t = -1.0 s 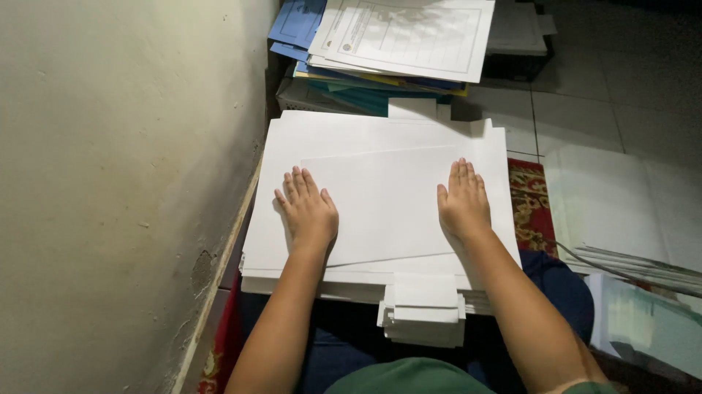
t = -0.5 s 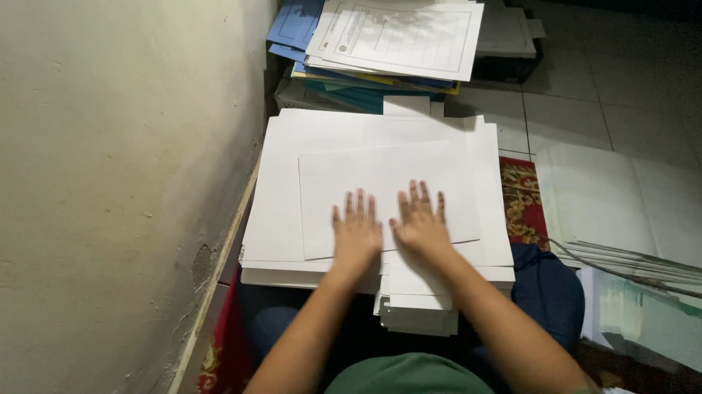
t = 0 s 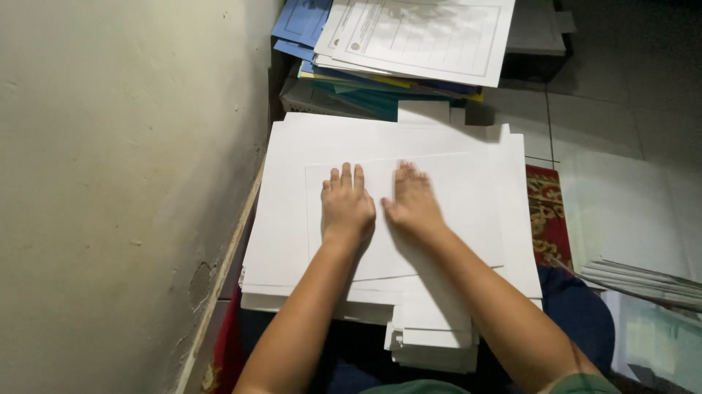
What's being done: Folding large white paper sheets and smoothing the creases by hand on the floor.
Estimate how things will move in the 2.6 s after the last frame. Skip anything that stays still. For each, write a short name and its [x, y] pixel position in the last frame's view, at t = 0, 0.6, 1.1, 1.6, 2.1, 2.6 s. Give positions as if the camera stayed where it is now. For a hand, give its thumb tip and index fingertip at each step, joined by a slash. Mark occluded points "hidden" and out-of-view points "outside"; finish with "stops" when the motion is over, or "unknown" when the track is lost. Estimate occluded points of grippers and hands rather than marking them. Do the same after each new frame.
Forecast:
left hand: [362, 197]/[357, 170] [323, 196]/[303, 177] [319, 218]/[298, 197] [317, 220]/[296, 197] [323, 208]/[309, 187] [355, 219]/[338, 189]
right hand: [382, 203]/[396, 173] [442, 191]/[463, 169] [436, 225]/[461, 202] [325, 205]/[335, 173] [450, 221]/[471, 199] [464, 262]/[490, 237]

